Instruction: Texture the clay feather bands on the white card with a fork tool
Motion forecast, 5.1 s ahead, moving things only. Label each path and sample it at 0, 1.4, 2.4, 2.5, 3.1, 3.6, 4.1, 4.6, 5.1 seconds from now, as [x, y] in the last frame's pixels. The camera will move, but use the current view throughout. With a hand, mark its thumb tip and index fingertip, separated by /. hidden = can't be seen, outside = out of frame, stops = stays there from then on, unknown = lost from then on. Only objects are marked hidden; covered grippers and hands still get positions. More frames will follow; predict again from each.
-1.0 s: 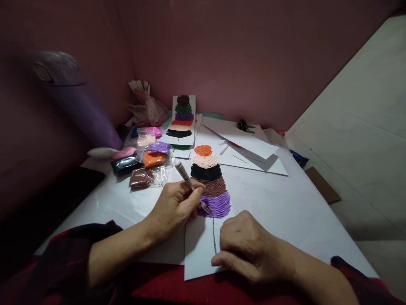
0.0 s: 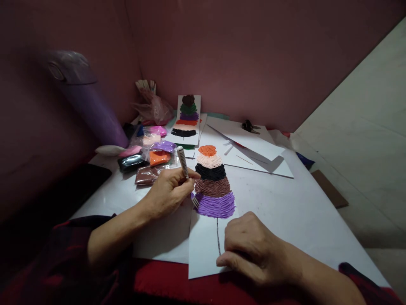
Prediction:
metal fork with striped handle: [188, 177] [193, 179] [194, 177] [192, 176] [188, 173] [187, 174] [175, 164] [194, 178] [199, 180]
left hand: [195, 182]/[200, 180] [207, 184]/[212, 182] [203, 181]/[206, 181] [202, 181]/[205, 181] [198, 178]/[201, 177] [195, 177]/[199, 177] [184, 167]/[192, 164] [209, 182]/[213, 183] [211, 185]/[214, 187]

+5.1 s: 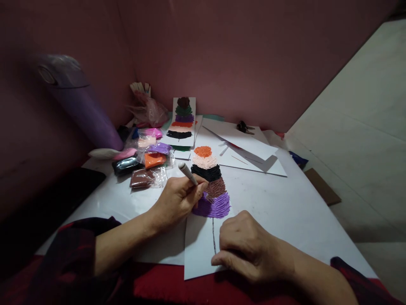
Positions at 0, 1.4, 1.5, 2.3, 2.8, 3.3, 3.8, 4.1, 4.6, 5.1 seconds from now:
metal fork with striped handle: [193, 181] [181, 171] [181, 171] [180, 171] [163, 161] [174, 169] [176, 170] [178, 172] [176, 170] [175, 169]
left hand: [205, 185]/[208, 188] [191, 175]/[195, 175] [191, 176]/[196, 175] [190, 173]/[194, 173] [180, 165]/[187, 162] [181, 169]/[187, 170] stops

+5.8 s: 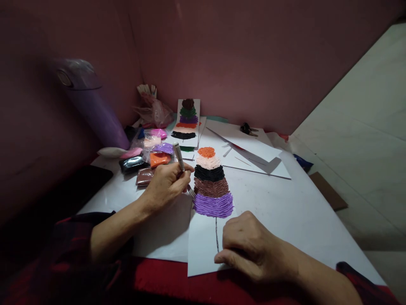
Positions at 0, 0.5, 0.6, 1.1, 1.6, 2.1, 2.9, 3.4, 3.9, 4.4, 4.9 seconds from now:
metal fork with striped handle: [184, 174] [178, 166] [173, 162] [174, 163] [193, 192] [149, 151] [160, 155] [160, 156] [160, 156] [159, 157] [221, 202]
left hand: [190, 172]/[194, 173] [186, 167]/[191, 168] [183, 162]/[188, 163] [187, 163]/[193, 165] [211, 198]/[224, 191] [166, 146]/[172, 145] [172, 151]/[176, 153] [173, 152]/[176, 153] [172, 153]/[175, 154] [174, 152]/[178, 154] [234, 208]/[246, 191]
right hand: [215, 258]/[235, 263] [216, 259]/[238, 264] [216, 258]/[238, 263] [223, 237]/[233, 249] [229, 215]/[228, 225] [244, 203]/[247, 210] [249, 201]/[251, 204] [228, 194]/[221, 197] [224, 194]/[214, 195] [225, 192]/[218, 194] [231, 204]/[226, 210]

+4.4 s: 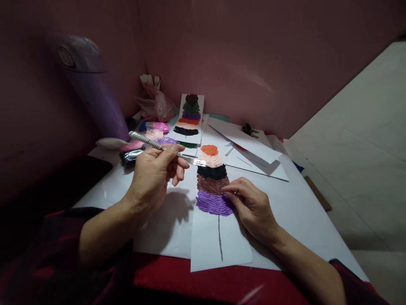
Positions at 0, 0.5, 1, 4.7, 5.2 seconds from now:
metal fork with striped handle: [167, 151] [229, 201] [266, 183] [261, 183] [272, 183]
left hand: [183, 147]/[186, 149] [244, 207]/[257, 191] [242, 276]/[237, 271] unknown
right hand: [230, 191]/[223, 192] [238, 203]/[233, 209] [240, 186]/[239, 188] [237, 186]/[237, 191] [246, 183]/[246, 188]

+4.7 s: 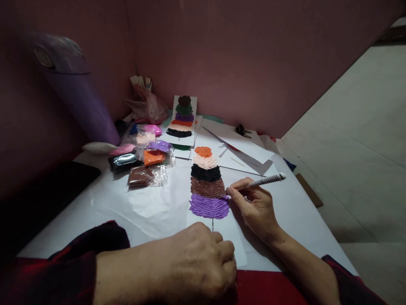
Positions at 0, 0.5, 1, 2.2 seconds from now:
metal fork with striped handle: [254, 184] [264, 184] [268, 179] [261, 191]
right hand: [230, 188]/[231, 193] [239, 185]/[239, 190] [245, 181]/[249, 185] [236, 197]/[239, 205]

